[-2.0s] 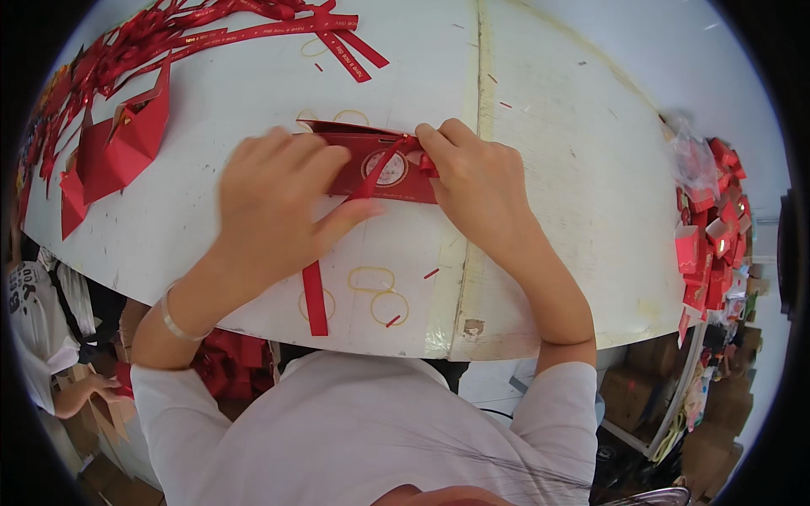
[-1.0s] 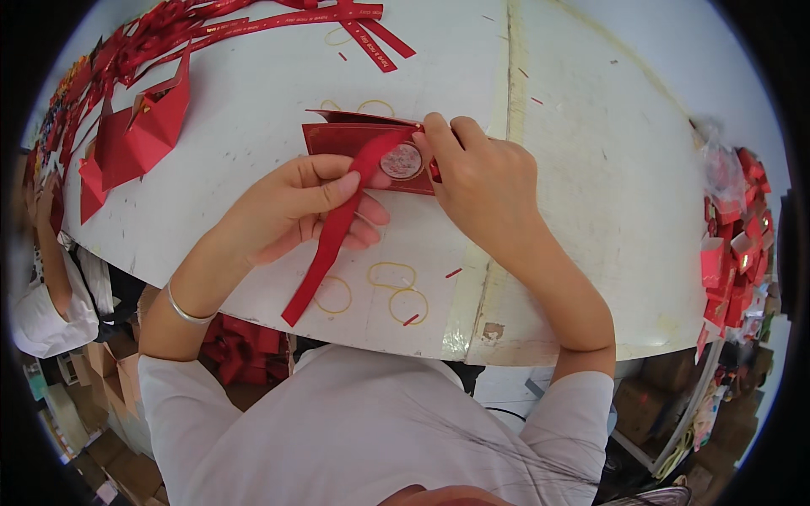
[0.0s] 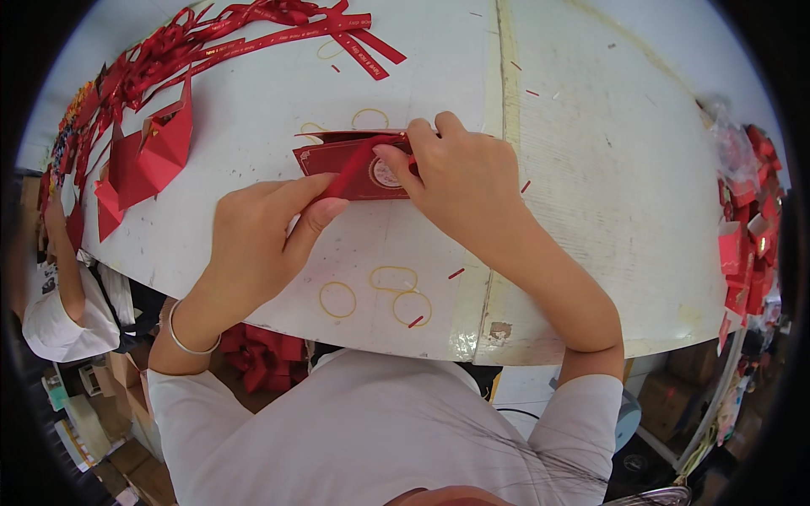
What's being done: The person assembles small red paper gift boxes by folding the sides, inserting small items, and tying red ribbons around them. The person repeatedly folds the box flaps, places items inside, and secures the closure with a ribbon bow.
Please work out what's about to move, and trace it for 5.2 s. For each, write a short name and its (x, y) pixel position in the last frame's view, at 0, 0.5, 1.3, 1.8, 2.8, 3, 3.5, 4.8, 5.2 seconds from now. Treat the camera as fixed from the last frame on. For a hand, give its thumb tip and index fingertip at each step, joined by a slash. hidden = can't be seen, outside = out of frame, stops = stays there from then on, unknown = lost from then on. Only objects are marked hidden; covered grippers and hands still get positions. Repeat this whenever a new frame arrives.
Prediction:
red paper gift box: (383, 170) (385, 166) (390, 171) (394, 181) (388, 176) (402, 175) hidden (407, 186) (403, 187)
red printed ribbon: (361, 162) (367, 165) (394, 153) (396, 147) (398, 143) (427, 156) hidden (391, 164) (386, 157)
left hand: (337, 196)/(328, 186) (357, 193)/(374, 195) (378, 165)/(384, 166) (385, 165)/(384, 151) (383, 162)/(381, 147) (383, 161)/(383, 146) (382, 151)/(395, 131) (376, 174)/(381, 155) (376, 164)/(375, 136)
right hand: (382, 153)/(427, 154) (387, 152)/(427, 143) (413, 158)/(423, 139) (405, 156)/(403, 143) (410, 142)/(409, 134) (478, 59)/(453, 97) (330, 240)/(355, 200) (420, 149)/(398, 144) (406, 159)/(394, 147)

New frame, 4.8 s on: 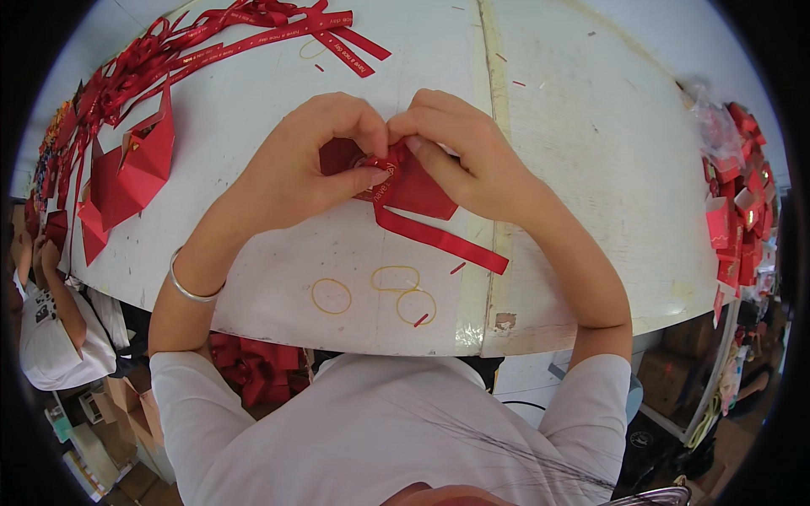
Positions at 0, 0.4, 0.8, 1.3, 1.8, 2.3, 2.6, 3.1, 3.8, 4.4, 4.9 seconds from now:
red paper gift box: (405, 183) (401, 185) (398, 184) (377, 173) (370, 178) (381, 173) (383, 174) (380, 172) (385, 172) (385, 171) (358, 169)
red printed ribbon: (387, 162) (382, 155) (391, 151) (391, 153) (386, 167) (383, 157) (386, 152) (385, 149) (387, 153) (380, 150) (355, 156)
left hand: (372, 173)/(377, 152) (371, 163)/(371, 134) (373, 135)/(383, 125) (369, 150)/(384, 140) (362, 152)/(389, 132) (349, 161)/(341, 164) (346, 167)/(331, 182) (332, 165)/(323, 176) (338, 170)/(318, 193) (334, 162)/(324, 180) (340, 185)/(333, 189)
right hand: (415, 145)/(394, 141) (402, 156)/(390, 143) (401, 155)/(404, 145) (402, 148)/(411, 145) (402, 155)/(405, 152) (417, 173)/(416, 164) (425, 172)/(421, 162) (432, 176)/(430, 163) (441, 170)/(439, 162) (450, 175)/(457, 170) (383, 151)/(380, 136)

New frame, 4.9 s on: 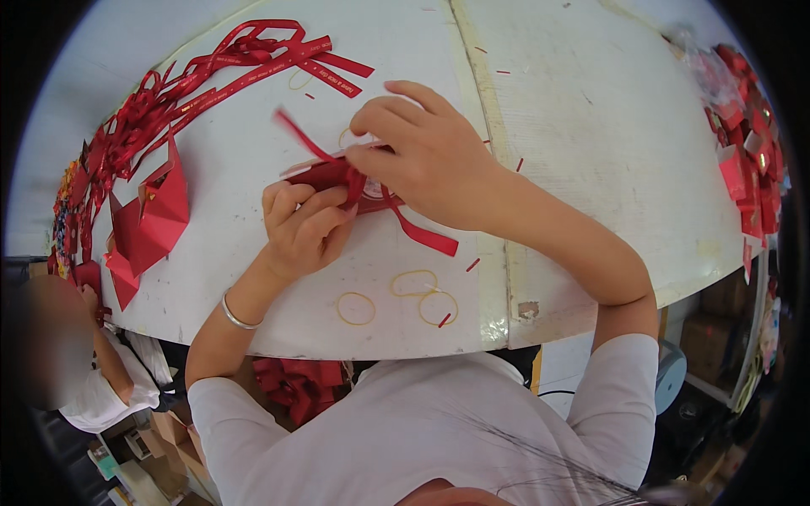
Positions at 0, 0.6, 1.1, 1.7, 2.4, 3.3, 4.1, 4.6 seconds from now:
red paper gift box: (361, 186) (368, 185) (344, 182) (366, 178) (357, 173) (361, 181) (365, 175) (353, 178)
red printed ribbon: (354, 175) (356, 156) (349, 163) (369, 148) (361, 146) (373, 147) stops
left hand: (348, 204)/(339, 209) (350, 184)/(338, 172) (336, 174)/(327, 164) (355, 163)/(349, 141) (325, 153)/(298, 118) (342, 169)/(323, 162) (343, 170)/(324, 167) (292, 171)/(278, 145)
right hand: (379, 166)/(372, 153) (386, 157)/(381, 142) (373, 183)/(368, 180) (412, 169)/(406, 156) (416, 164)/(395, 152) (410, 137)/(397, 123) (410, 143)/(395, 128) (413, 136)/(411, 109)

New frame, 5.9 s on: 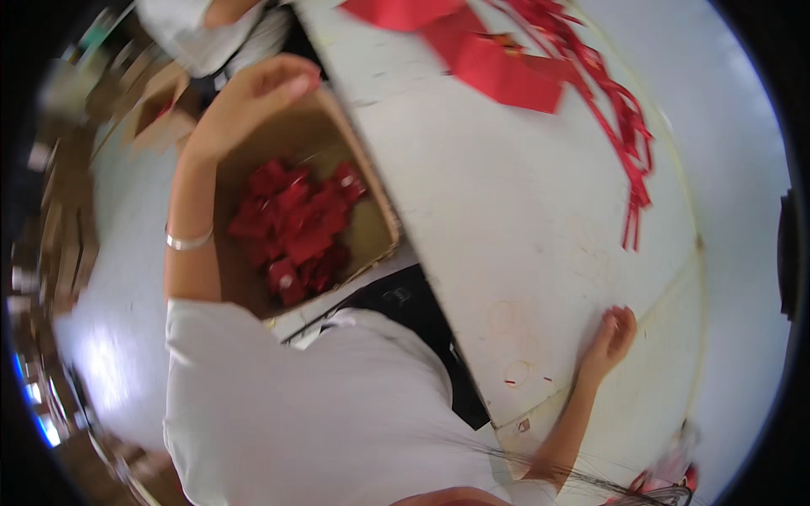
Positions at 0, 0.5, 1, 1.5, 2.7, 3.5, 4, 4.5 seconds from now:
red paper gift box: (506, 66) (499, 57) (553, 177) (550, 237) (593, 319) (597, 311) (624, 279) (590, 304)
left hand: (303, 97)/(311, 83) (501, 113)/(524, 64) (489, 226)/(522, 217) (548, 164)/(552, 152) (563, 305)/(600, 277) (566, 306)/(596, 278) (576, 314)/(586, 277) (566, 282)/(612, 275)
right hand: (610, 318)/(622, 306) (615, 225)/(637, 212) (558, 266)/(573, 242) (529, 307)/(543, 296) (604, 303)/(610, 304) (622, 312)/(624, 304) (613, 322)/(615, 309) (597, 315)/(609, 290)

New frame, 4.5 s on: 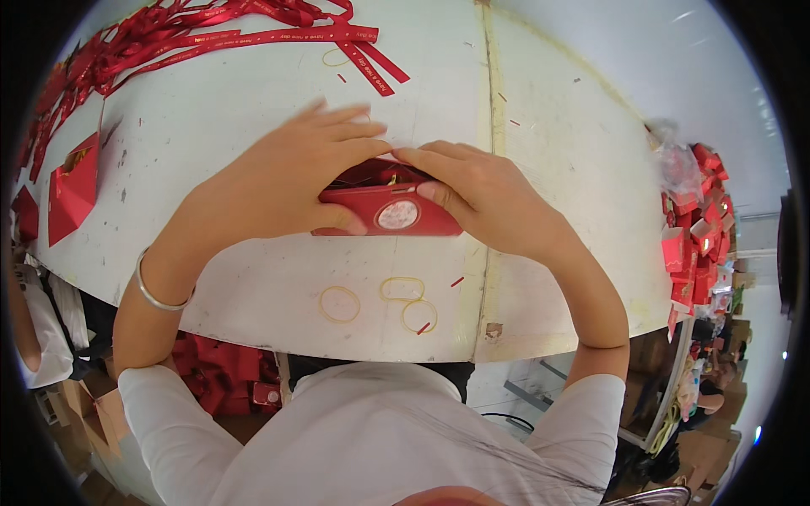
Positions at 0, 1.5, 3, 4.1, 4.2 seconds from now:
red paper gift box: (390, 202) (488, 146) (436, 201) (444, 195) (445, 195)
red printed ribbon: hidden (610, 73) (512, 320) (581, 266) (581, 267)
left hand: (350, 211)/(384, 146) (460, 116)/(488, 65) (415, 230)/(408, 215) (425, 220)/(420, 193) (426, 220)/(420, 193)

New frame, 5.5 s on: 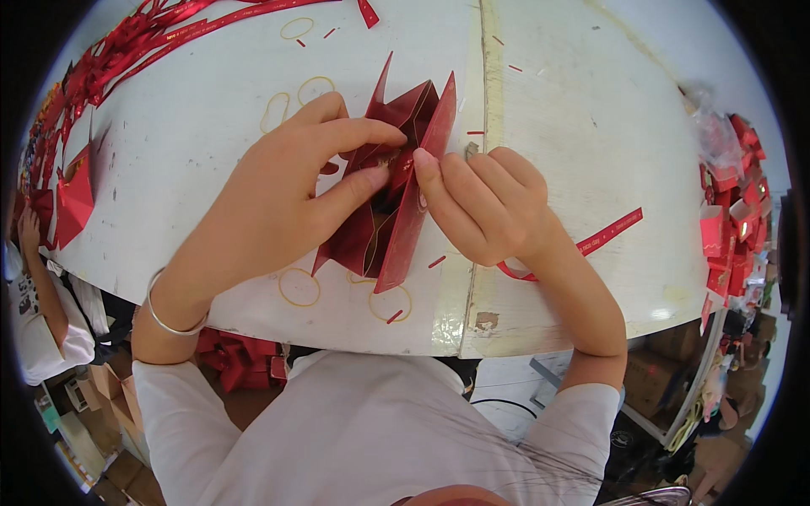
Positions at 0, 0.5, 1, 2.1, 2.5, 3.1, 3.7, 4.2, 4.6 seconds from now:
red paper gift box: (390, 183) (402, 177) (370, 192) (390, 201) (372, 188) (371, 182) (380, 134) (377, 109) (376, 108)
red printed ribbon: (521, 273) (508, 274) (510, 271) (499, 253) (345, 147) (547, 215) (521, 86) (565, 51) (628, 39)
left hand: (370, 176)/(387, 146) (392, 163)/(383, 156) (336, 129)/(346, 90) (347, 144)/(351, 147) (326, 114)/(336, 127) (402, 89)/(401, 52) (367, 123)/(371, 51) (366, 89)/(362, 48) (373, 87)/(368, 50)
right hand: (439, 173)/(426, 156) (436, 170)/(433, 158) (398, 166)/(409, 171) (401, 154)/(416, 169) (363, 162)/(383, 116) (360, 108)/(363, 134) (531, 15)/(490, 41) outside unknown

